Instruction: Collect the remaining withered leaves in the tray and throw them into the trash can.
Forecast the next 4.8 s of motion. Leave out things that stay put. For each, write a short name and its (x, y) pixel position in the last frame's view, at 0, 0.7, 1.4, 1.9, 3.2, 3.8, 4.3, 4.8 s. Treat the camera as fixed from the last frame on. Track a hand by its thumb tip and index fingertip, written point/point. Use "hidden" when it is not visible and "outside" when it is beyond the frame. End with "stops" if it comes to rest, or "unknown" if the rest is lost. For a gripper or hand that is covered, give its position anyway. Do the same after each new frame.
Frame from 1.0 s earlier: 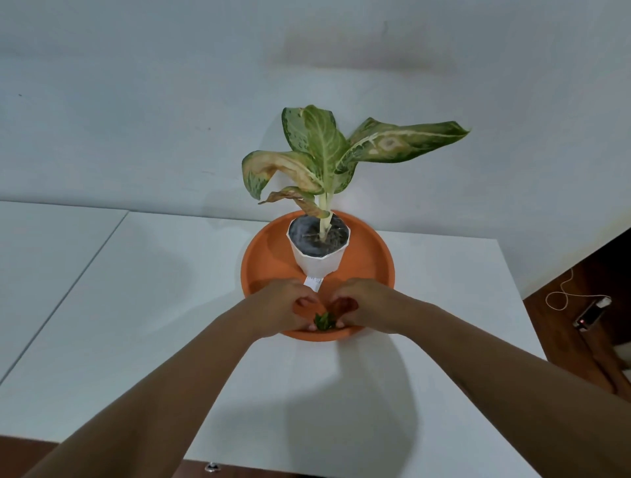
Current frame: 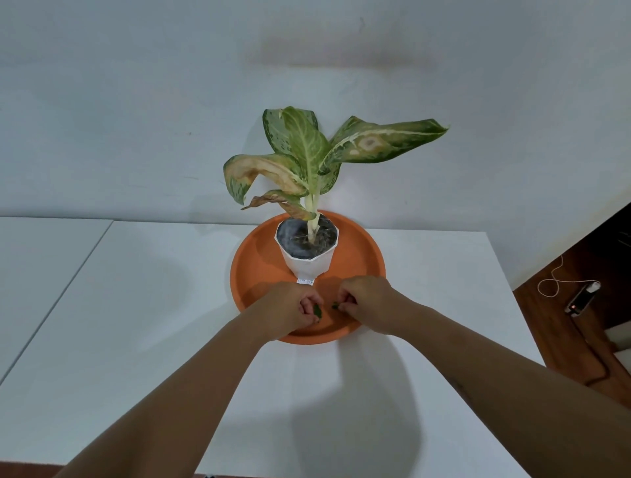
bunch of green leaf scraps: (335, 306) (343, 291) (399, 299) (343, 298) (608, 344) outside (549, 432) hidden
tiny dark leaf fragment: hidden hidden (311, 315) (308, 313) (574, 345) outside hidden hidden
left hand: (314, 319)/(322, 308) (328, 296)/(331, 296) (304, 297)/(304, 297) (302, 309)/(306, 310) (559, 339)/(554, 344) (620, 390)/outside (519, 424)/(525, 430) (501, 428)/(505, 430)
right hand: (341, 302)/(342, 302) (351, 292)/(347, 292) (406, 300)/(408, 309) (348, 301)/(348, 303) (611, 343)/(621, 356) outside (548, 432)/(552, 437) (525, 441)/(523, 441)

